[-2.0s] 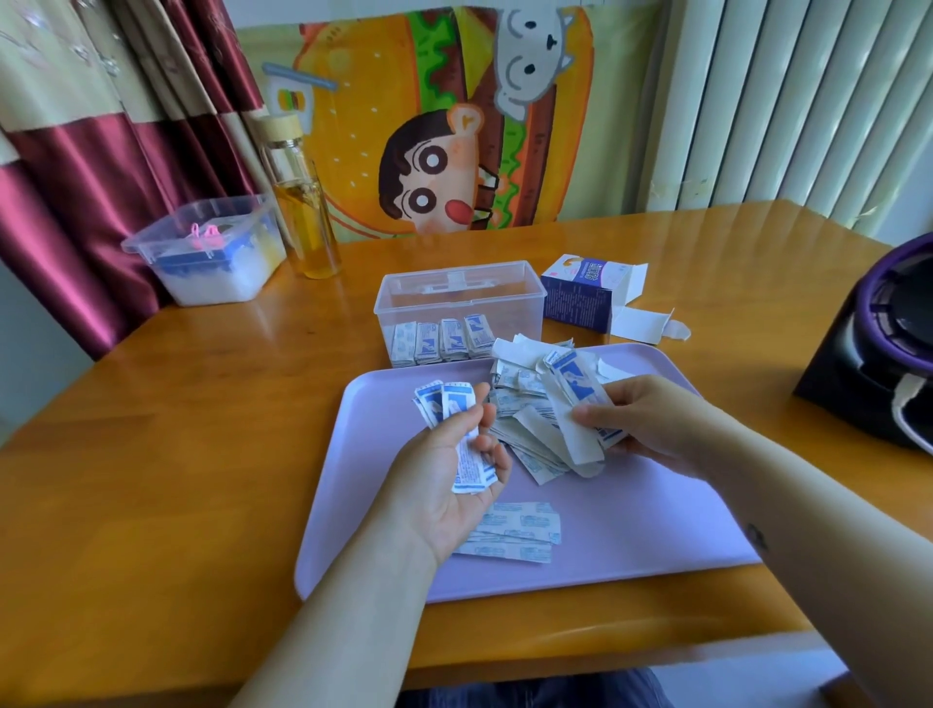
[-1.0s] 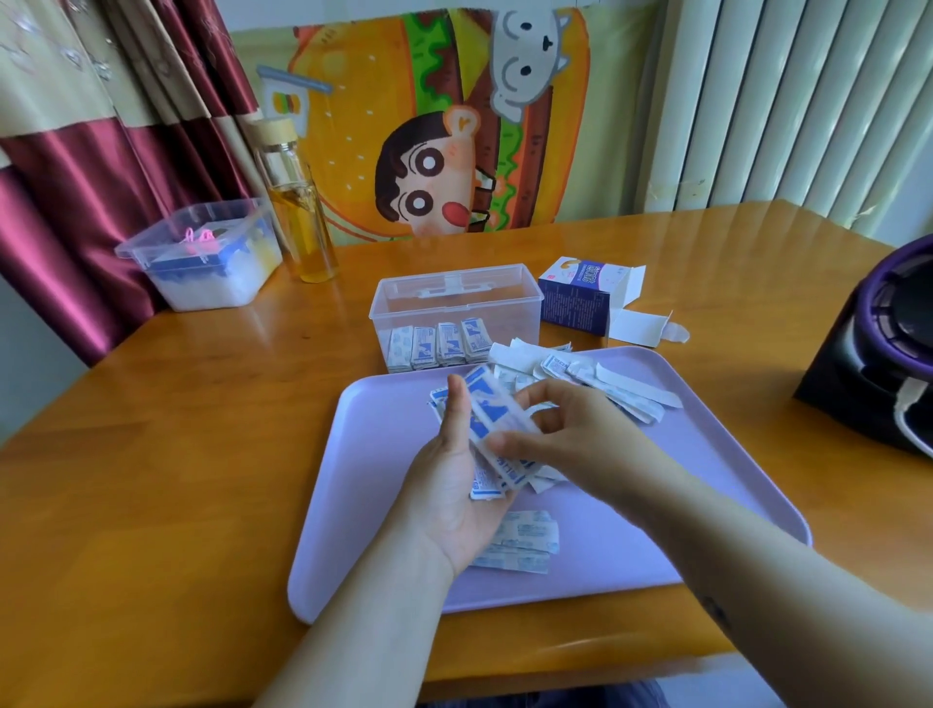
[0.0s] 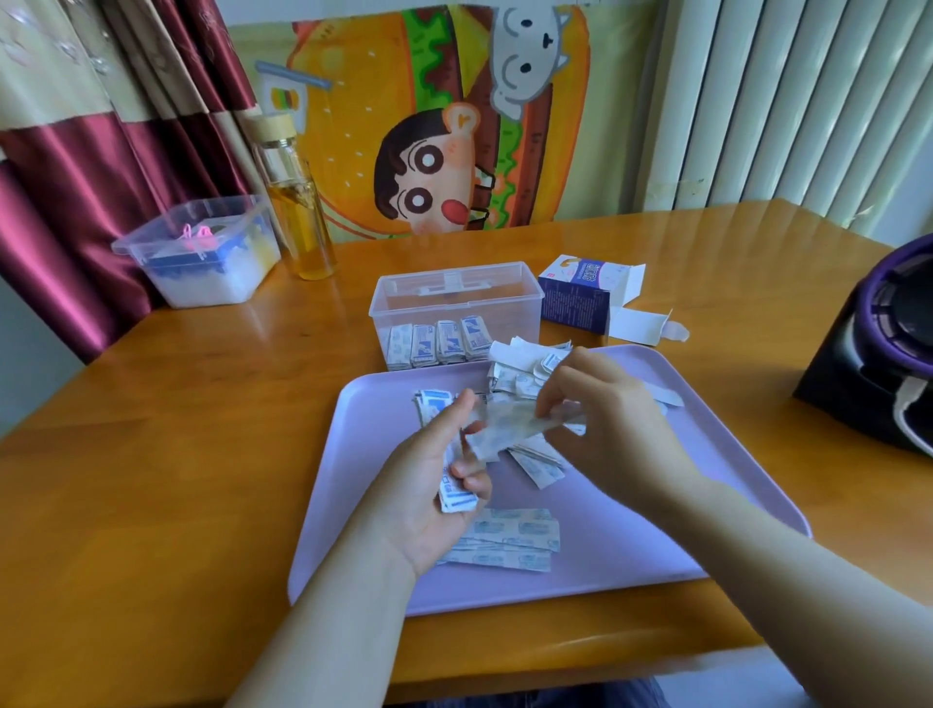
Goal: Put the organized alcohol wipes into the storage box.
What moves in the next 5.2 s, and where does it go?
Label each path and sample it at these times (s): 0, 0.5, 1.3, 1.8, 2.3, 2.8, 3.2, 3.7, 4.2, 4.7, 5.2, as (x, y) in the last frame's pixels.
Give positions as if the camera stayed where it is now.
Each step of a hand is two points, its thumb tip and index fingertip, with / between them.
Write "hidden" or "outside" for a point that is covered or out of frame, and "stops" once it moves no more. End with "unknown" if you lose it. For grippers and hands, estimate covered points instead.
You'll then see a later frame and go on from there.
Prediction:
stack of blue-and-white alcohol wipe packets: (446, 450) (434, 422) (428, 419) (433, 416) (435, 413) (443, 432) (451, 434) (421, 427) (443, 430) (448, 458) (468, 458)
left hand: (478, 395)/(485, 399) (482, 442)/(492, 432) (467, 423)/(472, 412) (470, 424)/(476, 410) (472, 420)/(477, 407) (471, 390)/(497, 408) (509, 434)/(519, 425) (470, 412)/(471, 401) (497, 411)/(502, 389) (455, 378)/(500, 389) (474, 402)/(493, 393)
right hand: (547, 423)/(541, 416) (494, 483)/(508, 454) (588, 392)/(589, 380) (565, 391)/(575, 373) (552, 383)/(579, 388) (520, 384)/(523, 383) (512, 419)/(504, 401) (538, 402)/(541, 400) (505, 409)/(485, 407) (490, 405)/(474, 415) (597, 366)/(580, 345)

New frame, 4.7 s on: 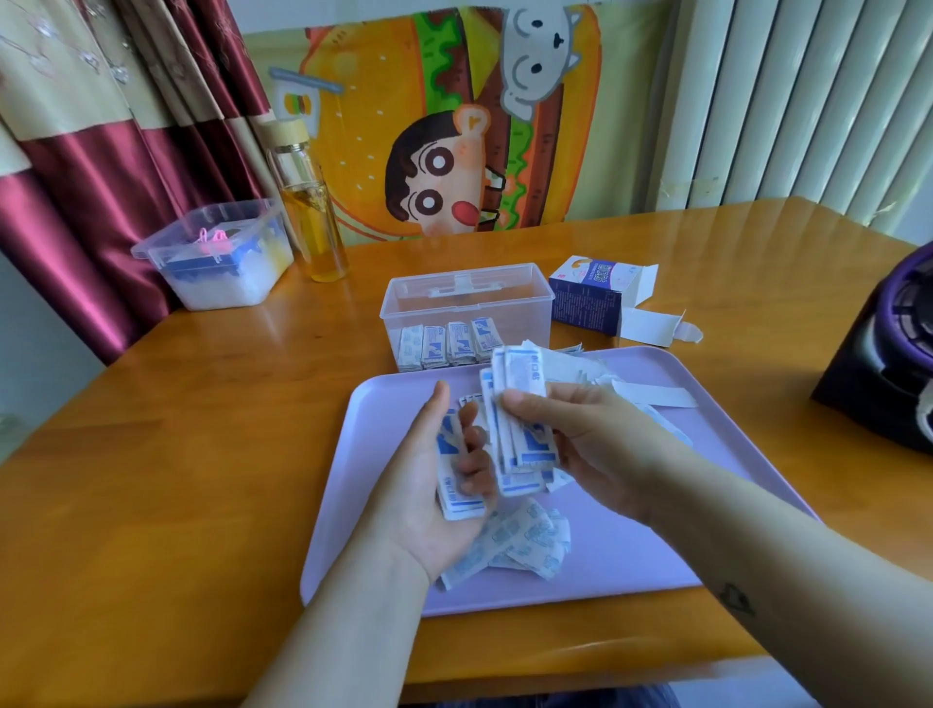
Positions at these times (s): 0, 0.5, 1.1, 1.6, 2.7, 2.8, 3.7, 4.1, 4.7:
stack of blue-and-white alcohol wipe packets: (458, 460) (478, 461) (476, 459) (464, 462) (424, 459) (420, 459) (451, 449) (395, 421) (424, 416)
left hand: (465, 380)/(510, 391) (484, 404)/(502, 395) (495, 416)/(493, 394) (455, 391)/(487, 390) (423, 390)/(443, 383) (422, 393)/(442, 385) (505, 413)/(499, 419) (446, 393)/(446, 395) (485, 399)/(485, 407)
right hand: (500, 407)/(484, 418) (607, 368)/(591, 347) (691, 381)/(659, 394) (582, 408)/(584, 405) (622, 421)/(634, 395) (627, 409)/(643, 401) (522, 436)/(504, 453) (524, 456)/(527, 465) (467, 462)/(476, 467)

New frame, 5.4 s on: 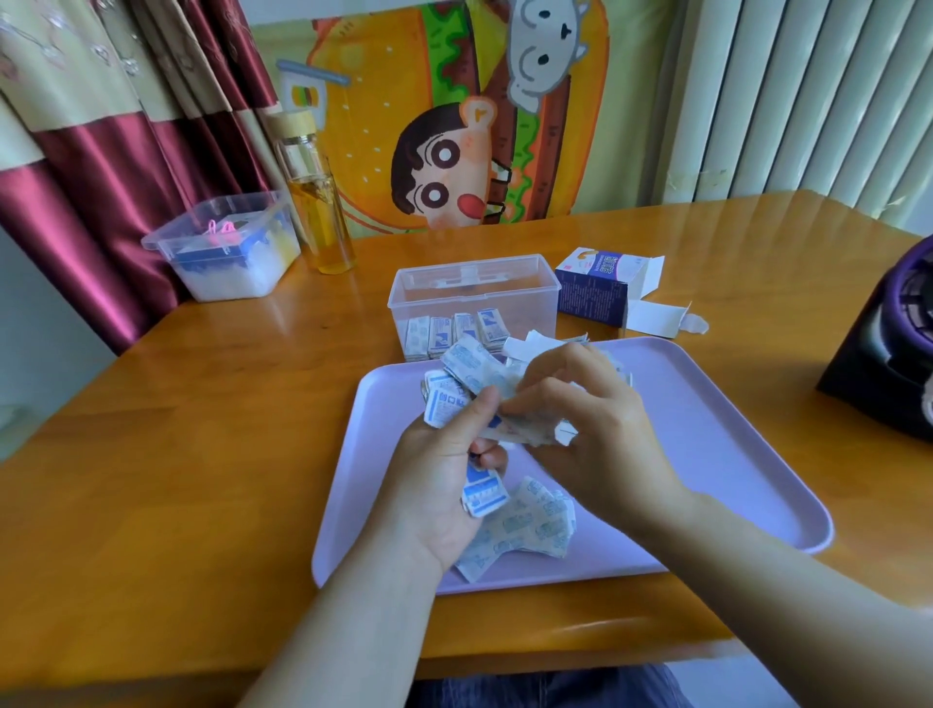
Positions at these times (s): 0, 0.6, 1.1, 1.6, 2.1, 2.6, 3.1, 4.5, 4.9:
stack of blue-and-white alcohol wipe packets: (464, 438) (397, 412) (444, 418) (471, 421) (493, 406) (467, 278) (457, 185) (517, 303) (519, 332)
left hand: (504, 393)/(504, 381) (430, 366)/(428, 367) (485, 385)/(492, 373) (494, 360)/(511, 349) (527, 388)/(546, 378) (492, 307)/(508, 306) (458, 194)/(467, 194) (482, 307)/(500, 316) (489, 312)/(488, 325)
right hand: (511, 412)/(511, 403) (533, 402)/(538, 413) (483, 389)/(492, 385) (475, 416)/(472, 400) (471, 471)/(446, 351) (476, 257)/(456, 237) (463, 174)/(467, 170) (519, 275)/(514, 259) (510, 301)/(511, 300)

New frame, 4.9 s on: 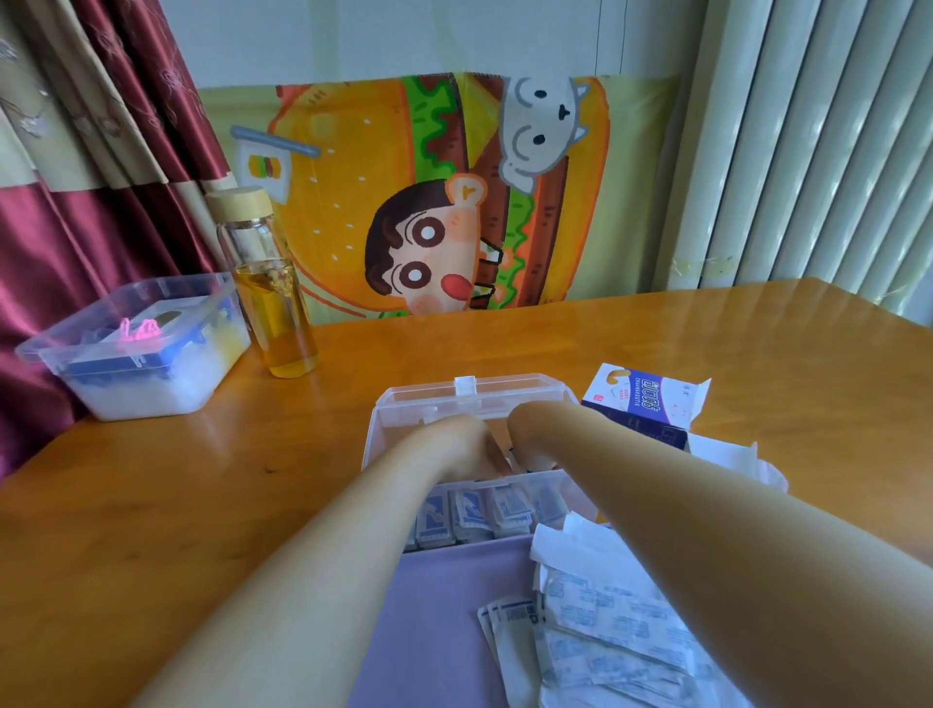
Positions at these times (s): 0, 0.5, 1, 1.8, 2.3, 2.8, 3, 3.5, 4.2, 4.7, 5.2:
left hand: (500, 463)/(496, 474) (499, 461)/(492, 475) (470, 439)/(501, 448) outside outside outside outside outside outside outside outside

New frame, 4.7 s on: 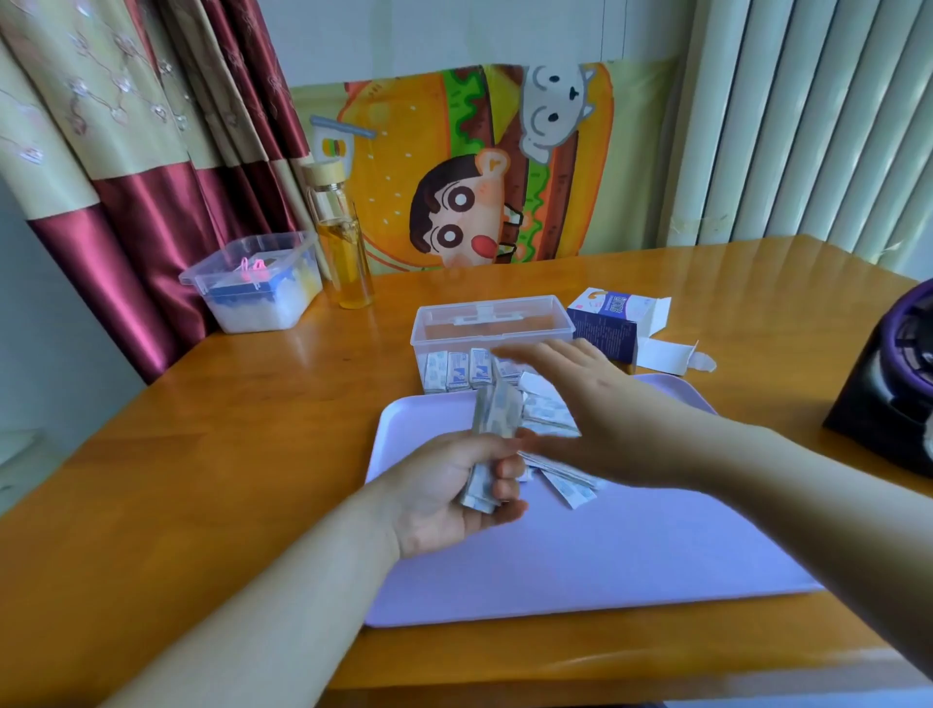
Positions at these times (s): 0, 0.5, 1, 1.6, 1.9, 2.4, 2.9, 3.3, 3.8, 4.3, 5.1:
stack of pale patterned packets: (493, 442) (518, 457) (517, 429) (534, 251) (542, 272) (554, 344) (558, 354) stops
left hand: (532, 447)/(543, 442) (554, 463)/(569, 454) (543, 445)/(560, 435) (538, 256)/(530, 230) (541, 275)/(529, 259) (539, 338)/(550, 335) (540, 333)/(546, 344) (519, 332)/(535, 343) (514, 295)/(535, 293) (525, 430)/(538, 413) (551, 405)/(579, 406)
right hand: (508, 446)/(481, 346) (505, 526)/(474, 418) (528, 411)/(499, 374) (541, 236)/(529, 221) (546, 255)/(535, 236) (545, 320)/(539, 304) (539, 314)/(546, 312) (538, 318)/(542, 310) (536, 284)/(528, 292) (559, 442)/(562, 398) (539, 443)/(527, 449)

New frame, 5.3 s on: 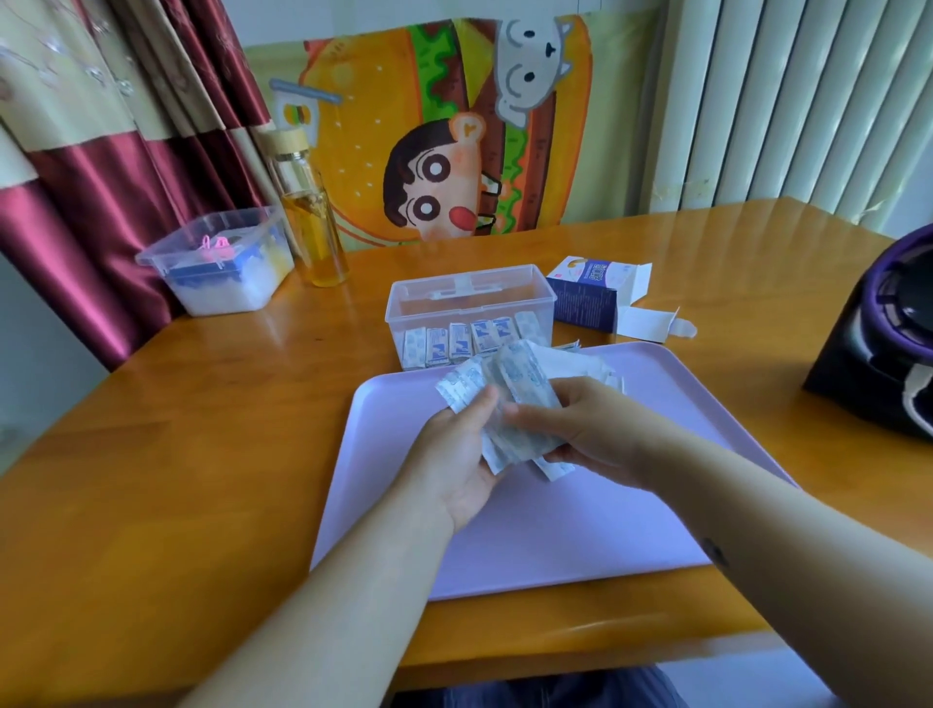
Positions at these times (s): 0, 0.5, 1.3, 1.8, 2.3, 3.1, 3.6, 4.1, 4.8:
bunch of pale patterned packets: (506, 406) (495, 410) (478, 438) (442, 447) (438, 446) (453, 426) (464, 437) (492, 455) (496, 403)
left hand: (499, 382)/(524, 373) (497, 387)/(505, 378) (489, 386)/(522, 388) (450, 400)/(453, 391) (449, 404)/(457, 388) (475, 383)/(481, 358) (466, 376)/(490, 379) (526, 433)/(546, 428) (533, 435)/(535, 443)
right hand: (498, 412)/(498, 416) (497, 385)/(504, 421) (482, 399)/(462, 401) (540, 390)/(554, 364) (574, 383)/(580, 401) (510, 394)/(503, 436) (472, 424)/(478, 444) (474, 519)/(437, 382) (483, 405)/(451, 378)

